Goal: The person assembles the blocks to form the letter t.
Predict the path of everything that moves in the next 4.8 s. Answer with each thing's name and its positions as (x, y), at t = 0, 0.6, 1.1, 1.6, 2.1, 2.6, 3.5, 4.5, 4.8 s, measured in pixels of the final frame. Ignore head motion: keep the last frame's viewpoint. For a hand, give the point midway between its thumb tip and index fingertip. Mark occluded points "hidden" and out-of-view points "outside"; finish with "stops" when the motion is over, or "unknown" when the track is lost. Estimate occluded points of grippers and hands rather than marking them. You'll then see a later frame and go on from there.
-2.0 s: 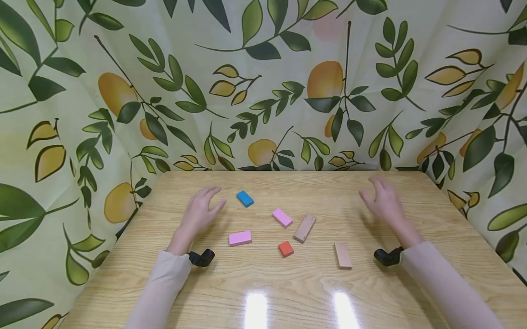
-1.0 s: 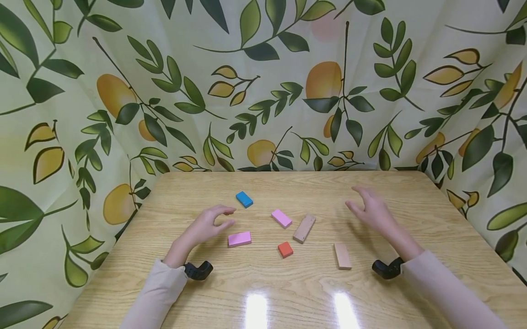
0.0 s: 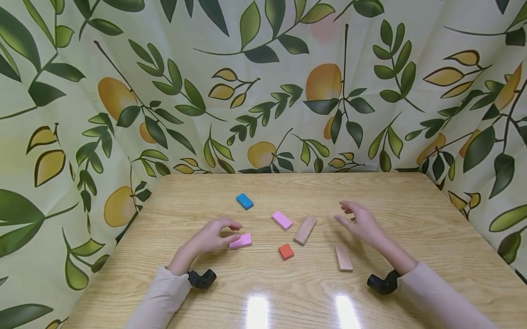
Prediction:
left hand: (242, 235) (243, 239) (243, 243) (243, 244) (244, 244) (244, 244) (249, 243) stops
right hand: (342, 211) (335, 218) (325, 224) (319, 226) (319, 226) (317, 226) (316, 227) (311, 226) (310, 225)

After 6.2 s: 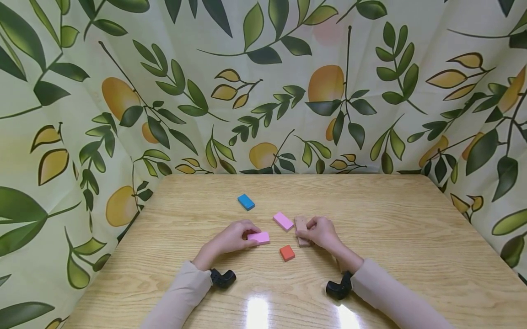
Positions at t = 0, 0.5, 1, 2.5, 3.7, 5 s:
pink rectangular block: (259, 239) (263, 237) (266, 238) (274, 236) (282, 233) (281, 223)
left hand: (262, 240) (266, 240) (269, 240) (278, 238) (286, 234) (284, 225)

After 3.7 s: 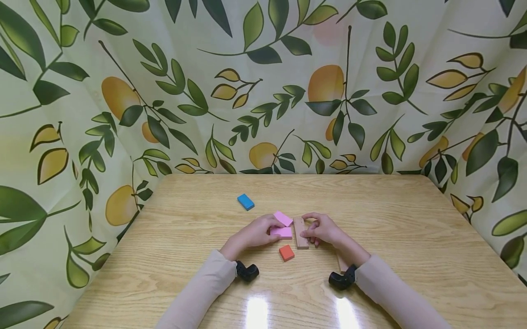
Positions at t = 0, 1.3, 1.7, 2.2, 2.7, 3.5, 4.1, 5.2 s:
pink rectangular block: (282, 233) (281, 223) (281, 221) (280, 218) stops
pink rectangular block: (283, 218) (282, 212) (282, 210) (283, 207) stops
left hand: (286, 234) (284, 225) (284, 222) (283, 219) stops

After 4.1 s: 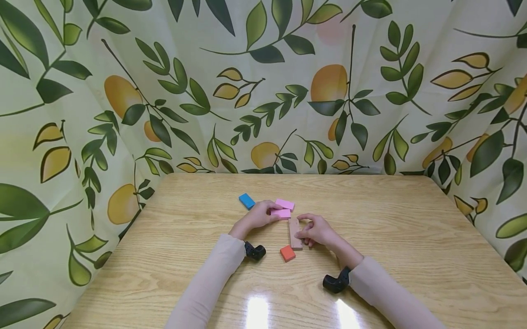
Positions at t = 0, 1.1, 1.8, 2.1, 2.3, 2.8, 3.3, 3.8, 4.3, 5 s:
left hand: (284, 215) (285, 215) (286, 215) (285, 215) (285, 215) (284, 217) (285, 222) (289, 227) (294, 233) (295, 234)
right hand: (299, 229) (296, 229) (297, 228) (297, 228) (297, 227) (300, 224) (300, 219) (300, 215) (298, 212) (299, 205)

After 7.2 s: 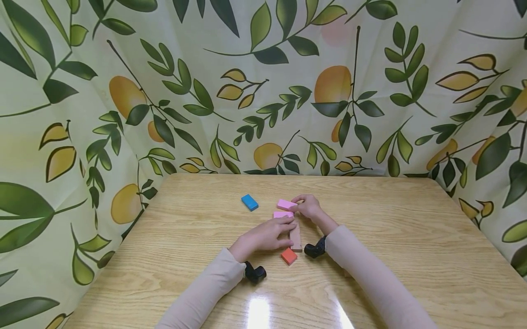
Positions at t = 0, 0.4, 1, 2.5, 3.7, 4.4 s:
pink rectangular block: (287, 206) (289, 205) (291, 205) (294, 206) stops
right hand: (294, 207) (295, 207) (297, 207) (301, 208) stops

